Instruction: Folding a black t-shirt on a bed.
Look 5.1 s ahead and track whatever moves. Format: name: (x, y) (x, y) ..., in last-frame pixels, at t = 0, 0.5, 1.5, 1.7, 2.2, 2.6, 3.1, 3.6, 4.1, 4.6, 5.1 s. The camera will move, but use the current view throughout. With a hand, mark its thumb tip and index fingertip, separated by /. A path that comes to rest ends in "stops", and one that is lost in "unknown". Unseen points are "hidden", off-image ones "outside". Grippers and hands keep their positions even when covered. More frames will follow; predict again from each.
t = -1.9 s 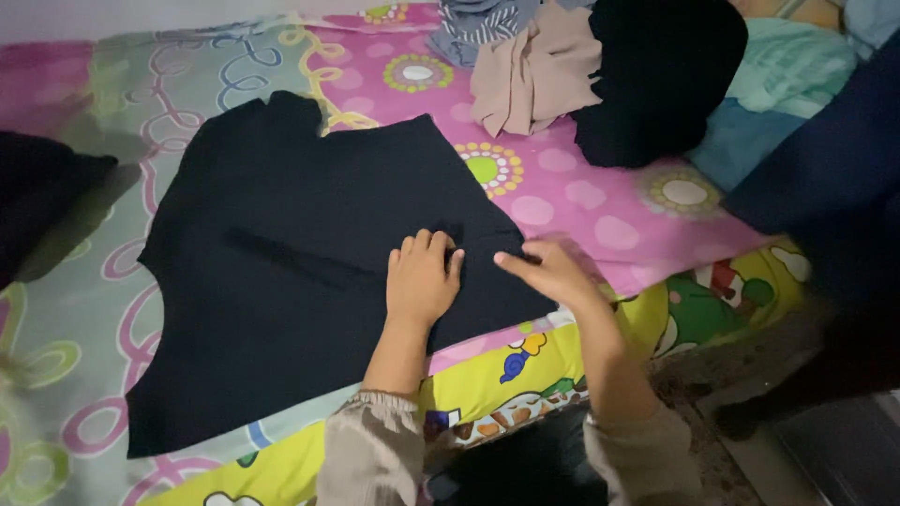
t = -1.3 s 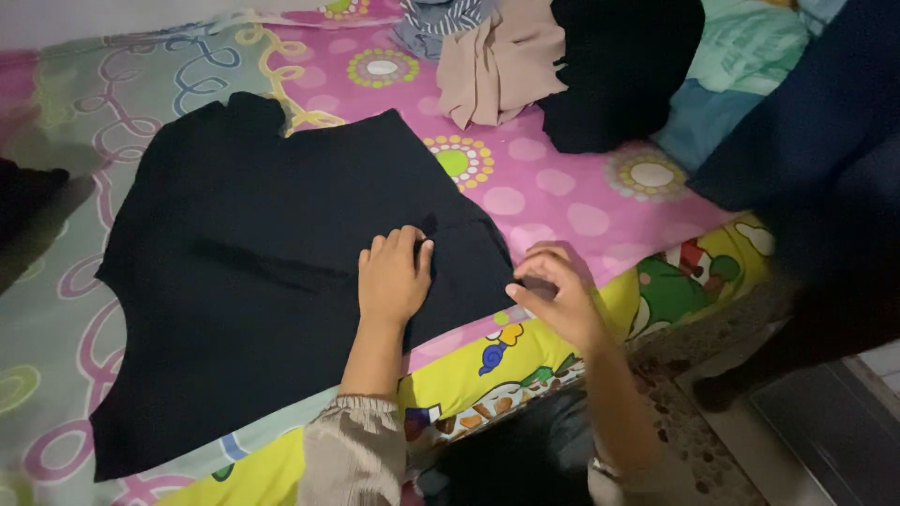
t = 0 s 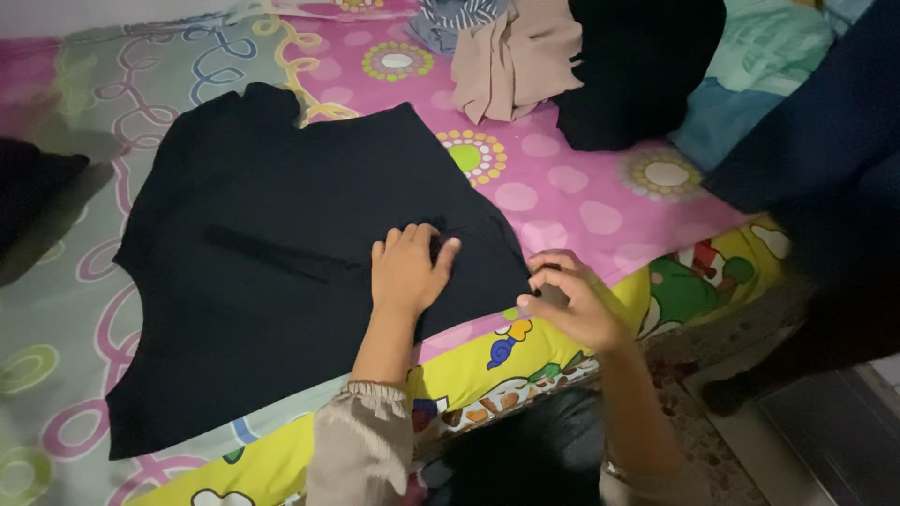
black t-shirt: (301, 253) (297, 257) (300, 254) (298, 254) (302, 255) (303, 256) (305, 255) (304, 259) (306, 254) (292, 255) (279, 259)
left hand: (451, 242)/(434, 236) (484, 215)/(471, 212) (489, 214)/(475, 213) (491, 217)/(476, 216) (480, 215)/(467, 219) (482, 209)/(464, 218) (487, 221)/(479, 208) (515, 315)/(492, 264) (517, 325)/(497, 279) (277, 380)/(277, 353) (126, 435)/(77, 425)
right hand: (525, 303)/(535, 293) (523, 301)/(537, 293) (525, 309)/(532, 300) (512, 305)/(521, 276) (515, 274)/(522, 259) (507, 271)/(514, 271) (506, 268)/(521, 269) (512, 272)/(525, 274) (449, 282)/(431, 258) (433, 273)/(435, 232) (249, 381)/(238, 321)

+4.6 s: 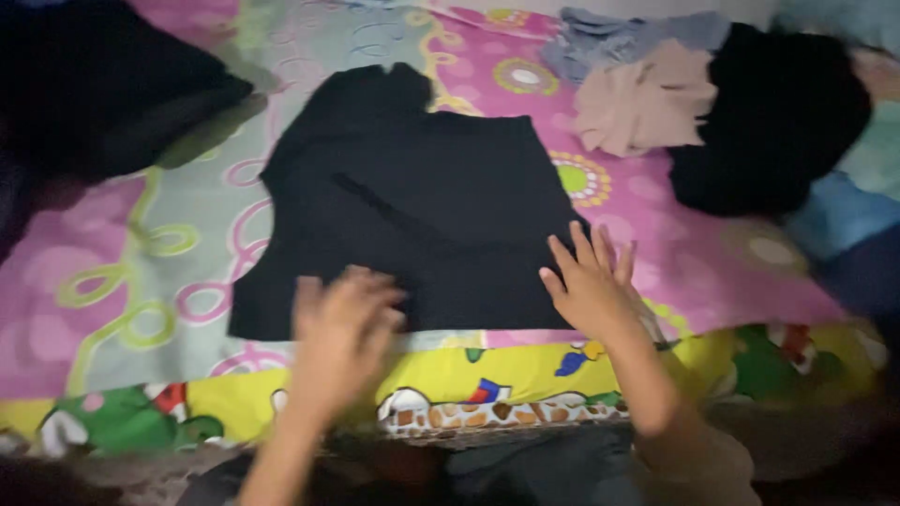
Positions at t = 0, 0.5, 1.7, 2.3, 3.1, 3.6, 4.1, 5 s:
black t-shirt: (415, 222) (421, 221) (408, 229) (408, 225) (411, 229) (411, 228) (400, 230) (398, 236)
left hand: (392, 324)/(397, 301) (265, 329)/(235, 307) (254, 313)/(234, 320) (240, 319)/(223, 332) (239, 314)/(208, 315) (245, 302)/(211, 280) (227, 340)/(214, 310) (214, 328)/(214, 325)
right hand: (536, 275)/(547, 239) (363, 318)/(364, 265) (299, 250)/(291, 238) (311, 233)/(311, 223) (309, 219)/(314, 210) (277, 280)/(295, 263) (253, 324)/(259, 310) (234, 323)/(239, 308)

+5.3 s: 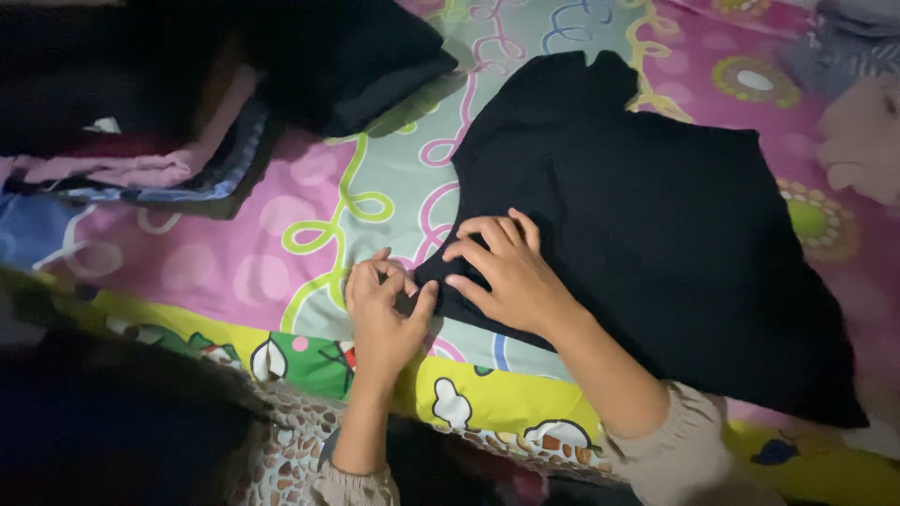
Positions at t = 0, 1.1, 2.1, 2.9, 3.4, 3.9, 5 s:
black t-shirt: (623, 239) (622, 222) (623, 225) (626, 224) (614, 219) (604, 213) (605, 210)
left hand: (431, 288)/(411, 293) (522, 275)/(524, 245) (483, 240)/(468, 218) (530, 199)/(491, 199) (502, 178)/(502, 170) (512, 162)/(499, 160) (497, 136)/(507, 135)
right hand: (455, 285)/(458, 263) (594, 259)/(643, 233) (778, 293)/(794, 294) (681, 260)/(684, 260) (606, 214)/(618, 211) (618, 203)/(608, 184) (625, 195)/(594, 169)

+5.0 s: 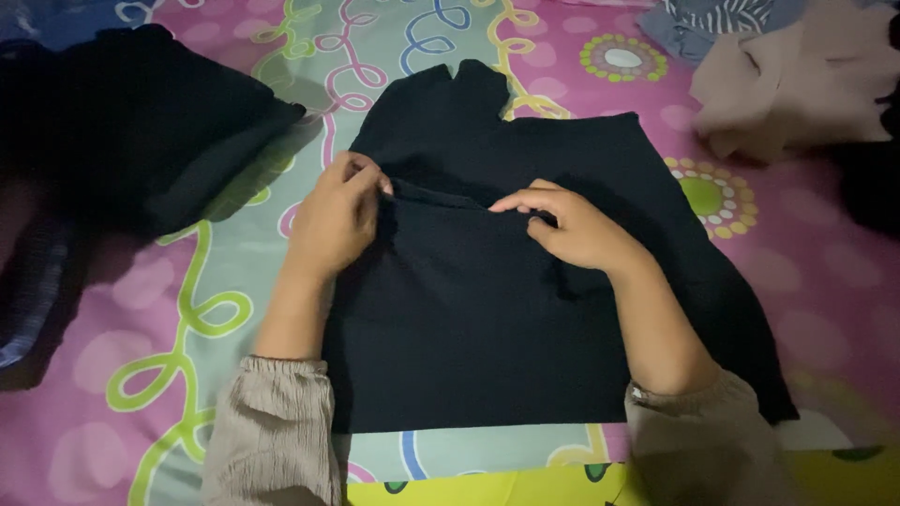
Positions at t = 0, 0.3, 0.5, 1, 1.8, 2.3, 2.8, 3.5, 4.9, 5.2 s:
left hand: (372, 198)/(383, 193) (396, 215)/(386, 199) (390, 216)/(383, 208) (371, 180)/(369, 181) (392, 198)/(384, 203) (354, 284)/(388, 259) (359, 312)/(395, 280) (361, 315)/(350, 290) (415, 305)/(413, 292) (413, 296)/(410, 293)
right hand: (531, 230)/(490, 209) (531, 235)/(485, 218) (526, 235)/(488, 227) (514, 242)/(531, 224) (542, 248)/(543, 231) (586, 291)/(561, 277) (567, 297)/(538, 271) (480, 345)/(469, 292) (547, 281)/(547, 273) (567, 282)/(563, 275)

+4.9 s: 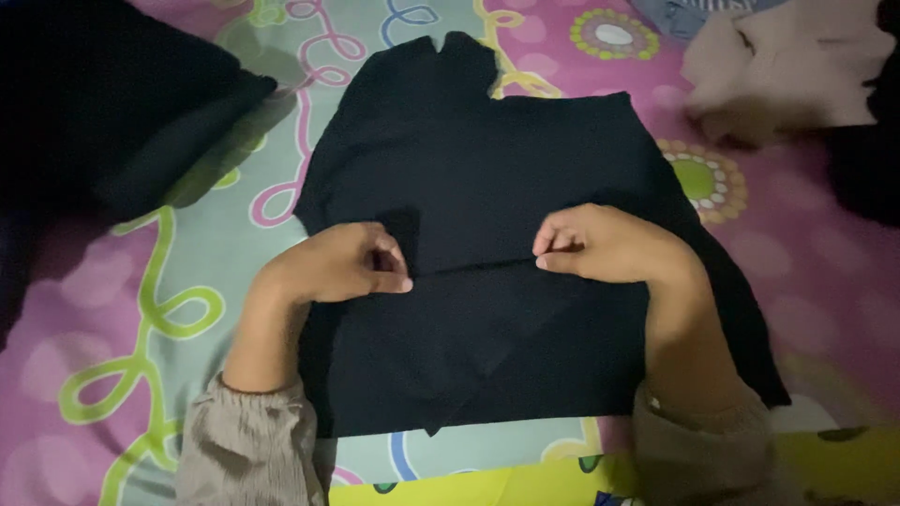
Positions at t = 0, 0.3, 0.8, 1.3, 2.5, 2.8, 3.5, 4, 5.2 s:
left hand: (404, 289)/(403, 275) (402, 279)/(399, 277) (395, 295)/(387, 279) (400, 286)/(403, 278) (348, 305)/(370, 267) (332, 324)/(373, 268) (339, 288)/(347, 278) (335, 303)/(344, 282) (343, 318)/(344, 303)
right hand: (539, 261)/(538, 254) (558, 262)/(554, 255) (555, 260)/(556, 261) (510, 278)/(516, 272) (447, 408)/(425, 347) (447, 400)/(438, 384) (483, 360)/(481, 363) (489, 406)/(448, 373) (549, 353)/(523, 341)

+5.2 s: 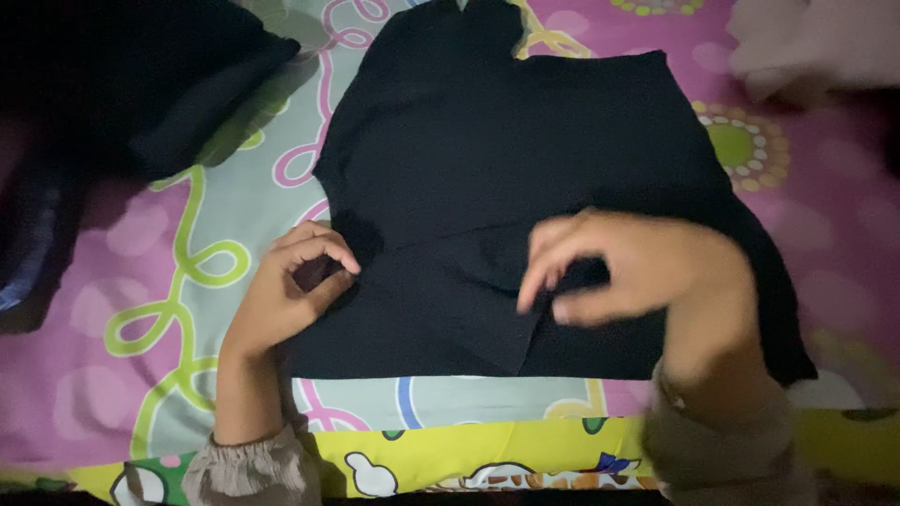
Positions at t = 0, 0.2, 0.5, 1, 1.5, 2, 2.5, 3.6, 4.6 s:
left hand: (351, 283)/(352, 268) (352, 285)/(357, 266) (353, 279)/(359, 268) (349, 270)/(343, 252) (355, 272)/(347, 255) (351, 269)/(344, 255) (355, 270)/(349, 252) (343, 273)/(340, 262) (367, 283)/(358, 262)
right hand: (556, 318)/(530, 306) (581, 218)/(579, 204) (579, 243)/(557, 213) (574, 200)/(572, 171) (555, 209)/(561, 181) (551, 229)/(555, 180) (502, 319)/(492, 267) (523, 254)/(520, 240) (535, 216)/(550, 193)

